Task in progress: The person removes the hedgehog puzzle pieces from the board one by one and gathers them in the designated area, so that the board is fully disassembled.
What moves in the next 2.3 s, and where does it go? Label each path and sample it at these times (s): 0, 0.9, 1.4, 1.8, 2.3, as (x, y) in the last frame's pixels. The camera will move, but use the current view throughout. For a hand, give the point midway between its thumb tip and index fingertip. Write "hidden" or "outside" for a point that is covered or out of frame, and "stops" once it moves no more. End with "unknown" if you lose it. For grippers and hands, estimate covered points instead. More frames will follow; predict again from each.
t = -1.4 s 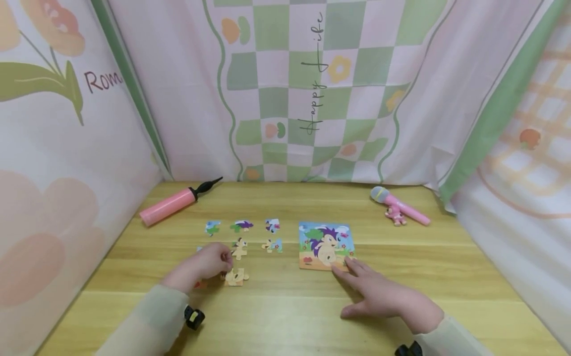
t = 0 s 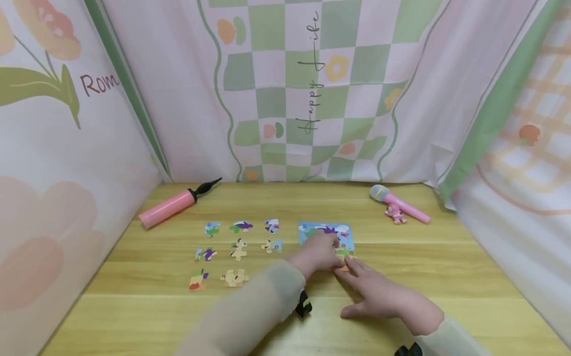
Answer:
orange and green corner puzzle piece: (345, 259) (345, 260) (309, 247) (274, 268) (273, 273)
left hand: (352, 256) (348, 252) (313, 239) (281, 258) (283, 263)

